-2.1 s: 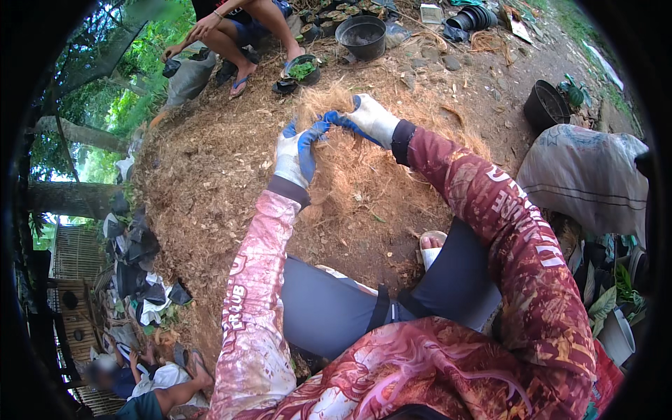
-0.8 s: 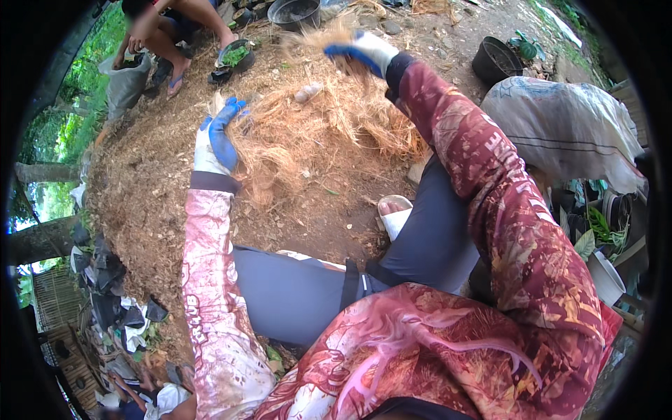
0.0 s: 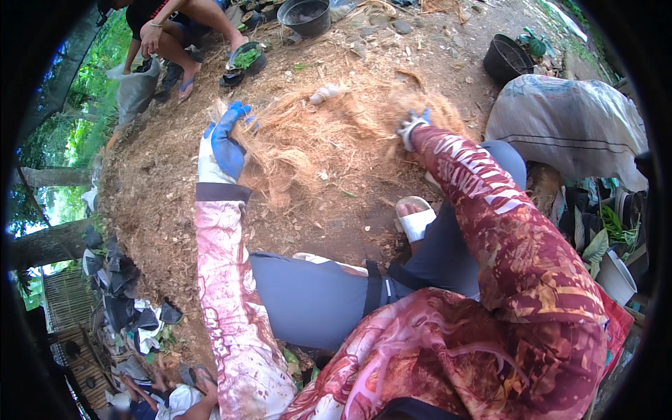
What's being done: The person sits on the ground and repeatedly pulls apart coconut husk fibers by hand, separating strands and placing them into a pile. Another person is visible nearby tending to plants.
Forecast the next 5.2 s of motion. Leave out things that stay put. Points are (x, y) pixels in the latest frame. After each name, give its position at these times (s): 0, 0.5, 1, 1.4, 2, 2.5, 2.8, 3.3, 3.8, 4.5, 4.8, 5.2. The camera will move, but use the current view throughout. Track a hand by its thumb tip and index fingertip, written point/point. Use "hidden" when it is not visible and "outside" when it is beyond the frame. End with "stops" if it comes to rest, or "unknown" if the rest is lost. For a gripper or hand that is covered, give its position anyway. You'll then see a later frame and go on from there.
coconut husk fiber bunch: (237, 122) (240, 111) (244, 92) (253, 100) (254, 101) (215, 124) (262, 93) (257, 113) (207, 150) (264, 112) (207, 140) (267, 101)
loose coconut fiber tuft: (422, 110) (452, 104) stops
left hand: (231, 112)/(237, 104) (221, 101)/(234, 90) (236, 88)/(252, 78) (239, 84)/(251, 90) (237, 88)/(245, 101) (179, 112)/(196, 108) (244, 83)/(249, 83) (227, 89)/(240, 112) (182, 123)/(191, 135) (242, 96)/(249, 118) (188, 121)/(203, 138) (248, 88)/(262, 87)
right hand: (403, 149)/(396, 129) (346, 80)/(353, 66) (260, 114)/(251, 72) (256, 127)/(268, 118) (260, 121)/(273, 125) (361, 51)/(367, 53) (285, 84)/(303, 81) (269, 135)/(284, 133) (315, 67)/(324, 83) (265, 132)/(283, 136) (294, 114)/(313, 122) (285, 95)/(302, 104)

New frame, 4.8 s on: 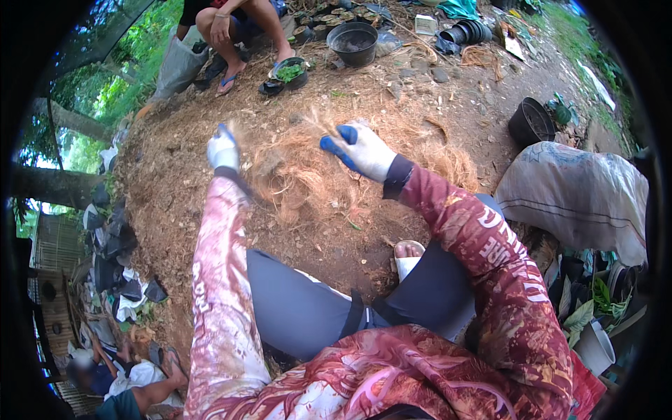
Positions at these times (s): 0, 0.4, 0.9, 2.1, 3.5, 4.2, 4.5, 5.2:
coconut husk fiber bunch: (237, 142) (302, 123) (308, 114) (301, 114) (299, 118) (305, 116) (310, 116) (315, 115)
left hand: (225, 118)/(234, 139) (287, 106)/(300, 108) (317, 125)/(311, 116) (311, 114)/(306, 109) (317, 130)/(311, 121) (320, 125)/(313, 118) (325, 123)/(315, 121) (317, 131)/(318, 126)
right hand: (323, 142)/(338, 152) (319, 122)/(332, 133) (321, 113)/(333, 120) (318, 106)/(327, 117) (336, 87)/(342, 98) (322, 117)/(335, 112) (331, 106)/(342, 100) (312, 122)/(318, 114)

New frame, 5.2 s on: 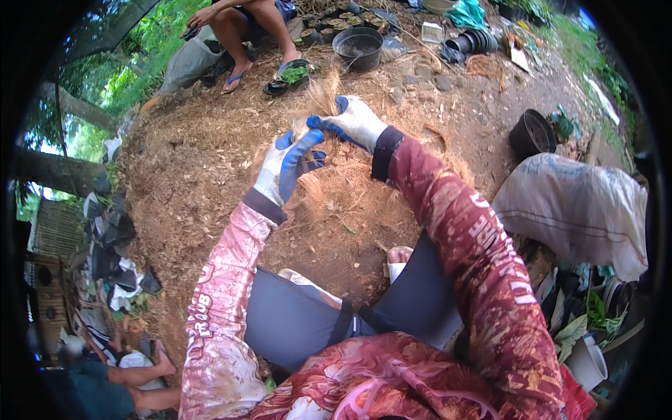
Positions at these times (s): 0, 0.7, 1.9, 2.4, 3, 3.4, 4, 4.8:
coconut husk fiber bunch: (313, 118) (206, 201) (283, 149) (277, 154) (295, 152) (301, 150) (302, 156) (289, 149)
left hand: (313, 134)/(315, 129) (194, 194)/(204, 184) (261, 156)/(267, 148) (266, 160)/(276, 154) (277, 164)/(285, 151) (287, 159)/(297, 153) (292, 160)/(298, 160) (280, 160)/(285, 155)
right hand: (309, 124)/(317, 117) (419, 171)/(450, 160) (276, 158)/(292, 154) (275, 166)/(286, 168) (300, 161)/(300, 165) (306, 159)/(310, 164) (320, 152)/(322, 157) (297, 161)/(306, 160)

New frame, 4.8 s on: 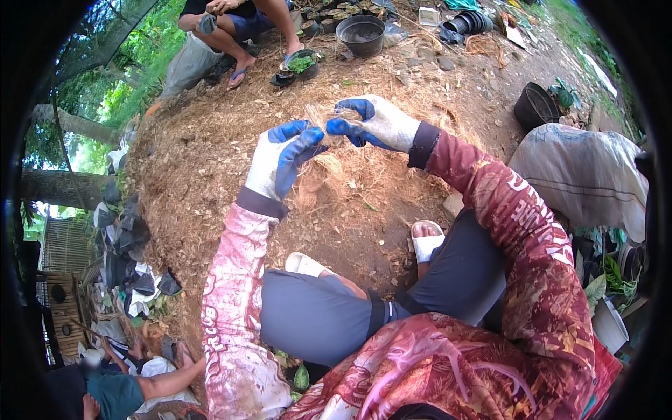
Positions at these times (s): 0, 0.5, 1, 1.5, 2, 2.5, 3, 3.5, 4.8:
coconut husk fiber bunch: (319, 121) (318, 123) (281, 138) (277, 137) (329, 128) (301, 144) (325, 132) (321, 136) (300, 119)
left hand: (311, 132)/(313, 128) (323, 129)/(327, 123) (269, 130)/(270, 118) (281, 132)/(278, 116) (313, 129)/(317, 133) (304, 150)/(301, 150) (323, 151)/(314, 141) (307, 130)/(309, 128) (259, 113)/(264, 111)
right hand: (330, 130)/(336, 131) (330, 131)/(335, 135) (362, 90)/(362, 100) (345, 103)/(343, 100) (327, 140)/(330, 135) (358, 124)/(354, 125) (326, 134)/(330, 133) (319, 121)/(324, 127) (330, 115)/(333, 121)

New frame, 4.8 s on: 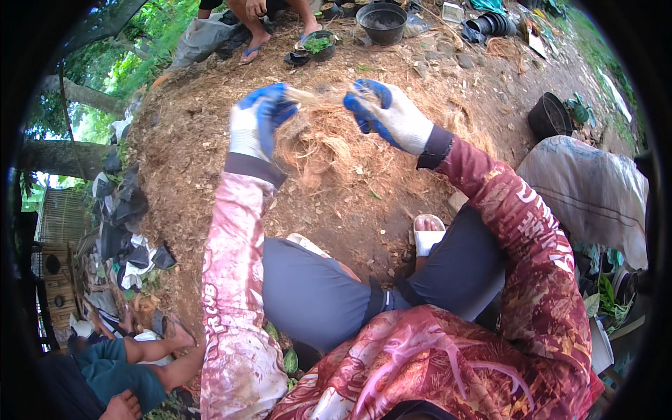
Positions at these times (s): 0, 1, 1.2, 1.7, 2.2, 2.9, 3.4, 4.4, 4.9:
coconut husk fiber bunch: (315, 98) (340, 94) (336, 90) (395, 51) (339, 106) (346, 89) (345, 98) (335, 108) (359, 108)
left hand: (273, 88)/(277, 87) (318, 96)/(320, 93) (314, 92)/(314, 89) (278, 91)/(282, 90) (312, 97)/(324, 91) (329, 102)/(323, 85) (324, 97)/(329, 92) (322, 101)/(329, 93) (345, 105)/(347, 98)
right hand: (348, 97)/(350, 104) (341, 94)/(343, 92) (343, 80)/(349, 81) (376, 47)/(375, 48) (340, 94)/(340, 99) (346, 87)/(346, 99) (343, 84)/(351, 103) (336, 92)/(346, 92) (350, 82)/(358, 88)

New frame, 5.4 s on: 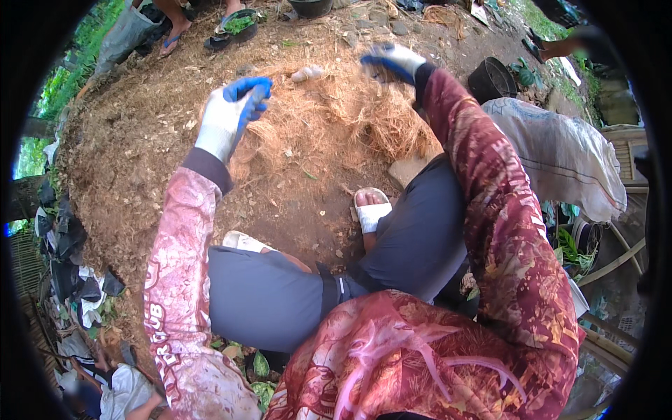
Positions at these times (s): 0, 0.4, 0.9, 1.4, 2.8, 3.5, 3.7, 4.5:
long coconut fiber clump: (341, 97) (331, 89) (320, 41) (268, 52) (246, 106) (254, 97) (245, 62) (262, 74)
small pale grey lump: (307, 73) (307, 73) (297, 30) (201, 42) (344, 21) hidden hidden hidden
left hand: (268, 85)/(268, 86) (261, 135)/(255, 129) (257, 138)/(249, 131) (271, 81)/(271, 78) (220, 141)/(214, 128) (235, 108)/(229, 80) (238, 74)/(217, 69) (271, 82)/(272, 78)
right hand: (360, 53)/(367, 60) (338, 90)/(346, 91) (337, 54)/(350, 50) (287, 84)/(286, 80) (359, 25)/(358, 25) (271, 94)/(268, 85) (272, 62)/(284, 62) (279, 79)/(283, 84)

